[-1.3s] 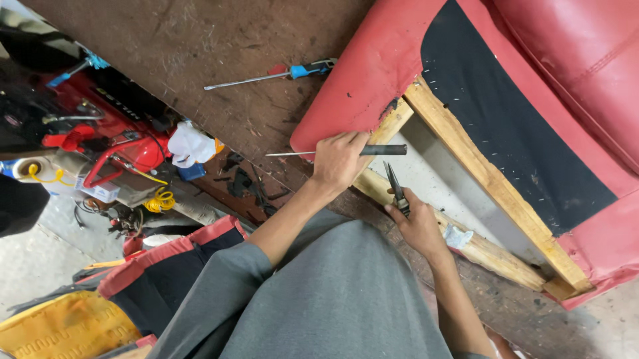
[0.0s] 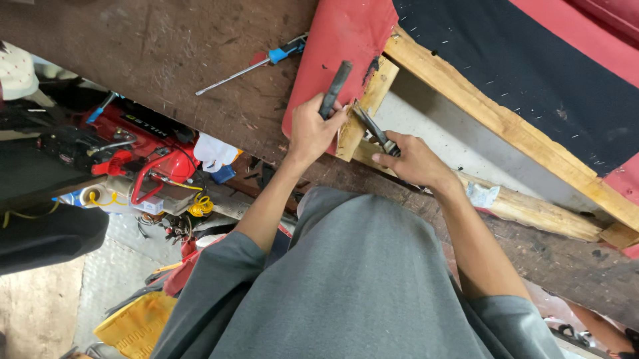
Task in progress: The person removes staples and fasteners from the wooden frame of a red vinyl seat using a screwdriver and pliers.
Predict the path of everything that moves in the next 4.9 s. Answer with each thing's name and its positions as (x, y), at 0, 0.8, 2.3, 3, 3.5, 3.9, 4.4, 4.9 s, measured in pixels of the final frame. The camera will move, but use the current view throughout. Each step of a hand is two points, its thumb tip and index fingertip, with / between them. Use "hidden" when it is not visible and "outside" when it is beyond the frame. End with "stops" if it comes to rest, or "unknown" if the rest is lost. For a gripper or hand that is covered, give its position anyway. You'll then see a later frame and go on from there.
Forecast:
black-handled screwdriver: (326, 106) (324, 106) (340, 112) (342, 101) (345, 94) (339, 110) (355, 114) (387, 162)
needle-nose pliers: (380, 135) (383, 129) (390, 160) (386, 154) (409, 172) (411, 187) (423, 197) (480, 226)
left hand: (344, 112)/(337, 111) (340, 112)/(335, 113) (353, 116)/(348, 103) (356, 108)/(348, 105) (362, 99)/(352, 91) (369, 105)/(371, 82) (383, 106)/(396, 86) (411, 164)/(426, 158)
right hand: (376, 159)/(379, 147) (393, 147)/(389, 124) (383, 185)/(382, 163) (377, 171)/(382, 158) (397, 188)/(401, 169) (403, 200)/(411, 184) (411, 210)/(423, 193) (468, 237)/(486, 221)

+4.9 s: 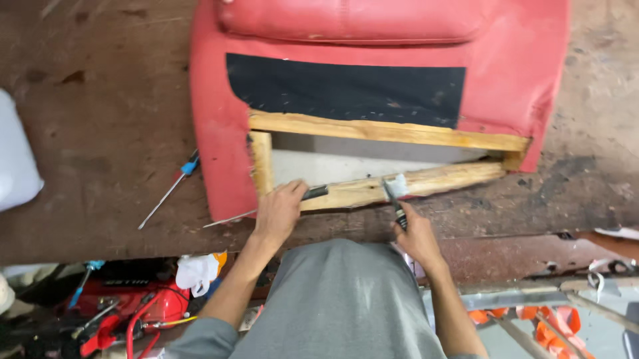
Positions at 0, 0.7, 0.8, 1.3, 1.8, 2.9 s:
black-handled screwdriver: (275, 204) (318, 238) (316, 243) (324, 238) (328, 203) (328, 192)
needle-nose pliers: (397, 208) (450, 199) stops
left hand: (294, 195)/(302, 185) (336, 229)/(336, 219) (333, 235)/(334, 228) (343, 232)/(343, 218) (359, 207)/(349, 202) (352, 190)/(343, 191)
right hand: (394, 222)/(399, 201) (442, 201)/(453, 201) (443, 199)/(452, 202) (442, 201)/(453, 202) (444, 208)/(454, 206) (441, 206)/(450, 198)

